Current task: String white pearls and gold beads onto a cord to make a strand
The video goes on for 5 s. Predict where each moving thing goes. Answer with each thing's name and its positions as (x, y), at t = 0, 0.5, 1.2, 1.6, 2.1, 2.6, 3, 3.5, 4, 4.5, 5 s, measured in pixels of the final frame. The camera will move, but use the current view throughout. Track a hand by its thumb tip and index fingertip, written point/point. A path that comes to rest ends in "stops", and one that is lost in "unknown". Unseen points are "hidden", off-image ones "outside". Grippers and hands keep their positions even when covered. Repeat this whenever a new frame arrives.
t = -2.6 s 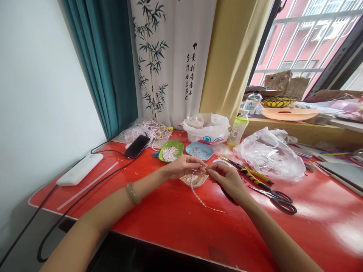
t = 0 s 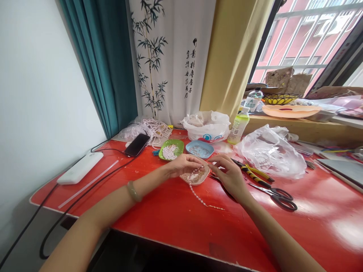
left hand: (202, 167)/(203, 166) (202, 167)/(204, 166) (202, 168)/(204, 168) (203, 168)/(203, 168) (203, 173)/(204, 173) (204, 173)/(206, 169) (204, 168)/(202, 165) (204, 165)/(201, 164) (203, 164)/(201, 164) (202, 167)/(202, 164) (200, 167)/(203, 168)
right hand: (210, 165)/(207, 164) (212, 163)/(207, 169) (207, 169)/(207, 172) (209, 166)/(209, 169) (209, 166)/(208, 169) (211, 164)/(210, 167) (210, 164)/(210, 166) (210, 167)/(208, 168) (206, 169)/(206, 172) stops

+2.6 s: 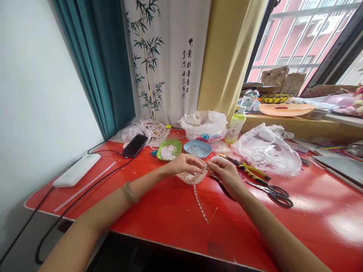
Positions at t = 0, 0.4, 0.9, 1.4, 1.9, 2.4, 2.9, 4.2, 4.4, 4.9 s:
pearl and gold bead strand: (195, 187) (195, 187) (192, 186) (191, 185) (189, 185) (187, 185) (190, 185) (190, 187) stops
left hand: (201, 172)/(204, 169) (201, 168)/(200, 165) (201, 165)/(198, 164) (201, 164)/(198, 164) (200, 166)/(199, 164) (198, 166)/(200, 167) (200, 165)/(200, 164) (197, 167)/(202, 167) stops
right hand: (208, 163)/(207, 166) (208, 164)/(207, 166) (208, 166)/(205, 167) (203, 169)/(203, 172) stops

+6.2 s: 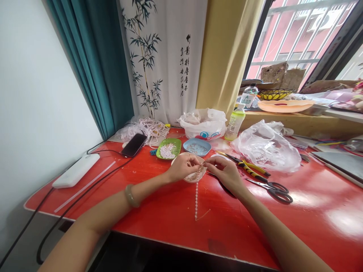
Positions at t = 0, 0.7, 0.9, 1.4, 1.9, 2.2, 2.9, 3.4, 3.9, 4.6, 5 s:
pearl and gold bead strand: (197, 188) (199, 186) (203, 184) (202, 184) (201, 186) (200, 186) (205, 182) (204, 184) stops
right hand: (207, 164)/(204, 166) (214, 164)/(212, 165) (214, 163)/(213, 165) (211, 162)/(210, 165) (209, 164)/(206, 167) (211, 165)/(208, 167) (215, 162)/(213, 163) (210, 164)/(209, 167) (209, 164)/(206, 167) (213, 165)/(212, 167) (213, 166)/(212, 168)

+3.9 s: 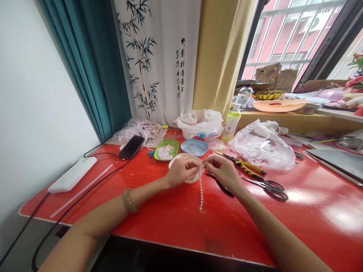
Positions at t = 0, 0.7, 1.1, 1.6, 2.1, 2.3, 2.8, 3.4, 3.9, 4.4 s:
pearl and gold bead strand: (201, 184) (201, 185) (199, 185) (196, 185) (193, 186) (195, 185) (193, 184) (192, 185) stops
left hand: (199, 168)/(200, 169) (198, 169)/(198, 171) (202, 168)/(201, 163) (201, 168)/(203, 167) (203, 167)/(203, 171) (199, 160)/(203, 169) (199, 163)/(195, 164) stops
right hand: (205, 164)/(203, 167) (210, 165)/(208, 167) (209, 166)/(209, 168) (206, 166)/(203, 169) (206, 167)/(206, 171) (206, 164)/(204, 167) (202, 164)/(202, 168) (202, 169)/(195, 169) (200, 172)/(194, 174) (201, 173)/(194, 174)

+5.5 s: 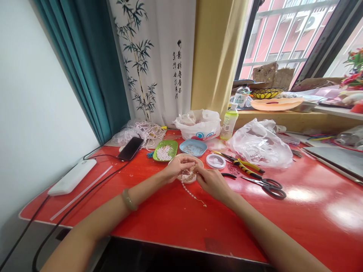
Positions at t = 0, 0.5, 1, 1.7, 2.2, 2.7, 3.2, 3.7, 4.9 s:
right hand: (200, 174)/(196, 177) (200, 173)/(194, 175) (200, 167)/(195, 163) (203, 161)/(203, 165) (198, 167)/(197, 169) (198, 171)/(192, 174) (198, 173)/(194, 178) (201, 171)/(193, 169) (208, 158)/(203, 159)

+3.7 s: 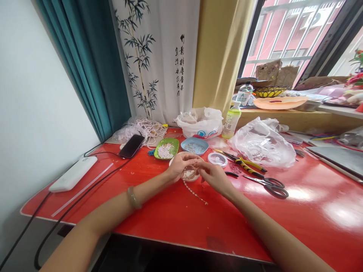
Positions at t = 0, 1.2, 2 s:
pearl and gold bead strand: (185, 184) (188, 182) (192, 176)
right hand: (203, 169)/(195, 168) (211, 156)/(205, 157) (219, 165)/(218, 164)

